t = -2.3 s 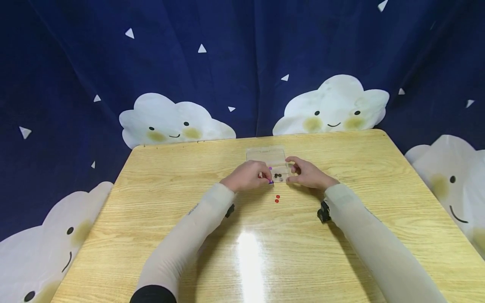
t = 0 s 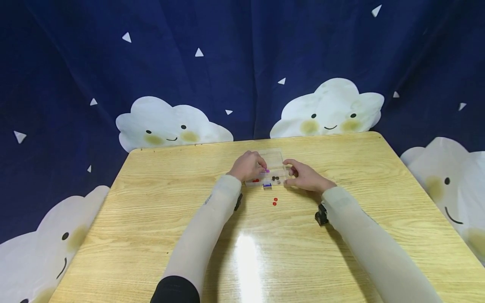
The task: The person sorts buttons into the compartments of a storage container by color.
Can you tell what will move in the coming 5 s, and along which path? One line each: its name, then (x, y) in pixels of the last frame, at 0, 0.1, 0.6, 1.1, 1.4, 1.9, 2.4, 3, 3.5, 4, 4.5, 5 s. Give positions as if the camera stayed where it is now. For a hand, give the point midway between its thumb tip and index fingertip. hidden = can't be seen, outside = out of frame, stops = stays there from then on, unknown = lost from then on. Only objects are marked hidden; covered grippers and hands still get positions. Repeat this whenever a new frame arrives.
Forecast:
left hand: (267, 170) (266, 170) (265, 169) (263, 169) (264, 174) (273, 195) (278, 202) stops

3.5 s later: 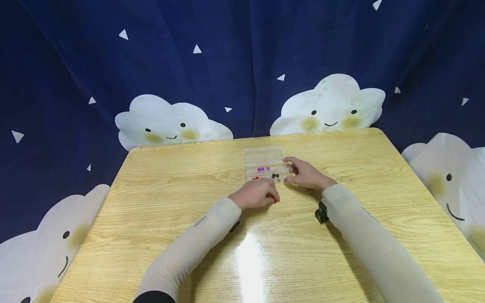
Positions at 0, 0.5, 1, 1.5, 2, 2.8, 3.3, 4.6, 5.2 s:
small red button: (275, 202) (275, 202) (275, 201) (274, 201) (275, 201) (269, 189) (254, 175) stops
left hand: (279, 202) (279, 202) (277, 201) (276, 202) (278, 200) (270, 189) (256, 175) (260, 174) (260, 174)

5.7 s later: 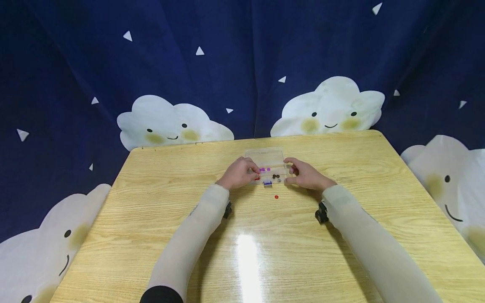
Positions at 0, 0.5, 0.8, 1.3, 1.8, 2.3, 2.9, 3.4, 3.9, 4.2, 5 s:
left hand: (261, 174) (269, 181) (274, 188) (279, 197) (279, 198) (278, 198) (279, 197) (279, 198) (278, 198) (278, 199) (276, 193)

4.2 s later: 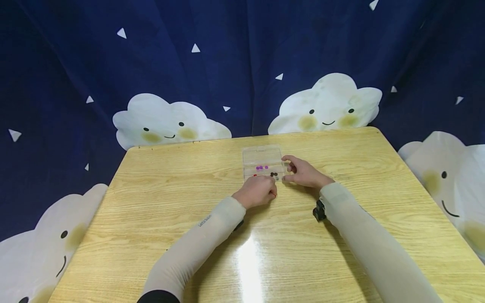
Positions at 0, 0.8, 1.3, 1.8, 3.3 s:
small red button: (274, 196) (272, 190) (261, 185) (251, 175) (255, 174)
left hand: (276, 197) (274, 191) (263, 185) (253, 172) (258, 174)

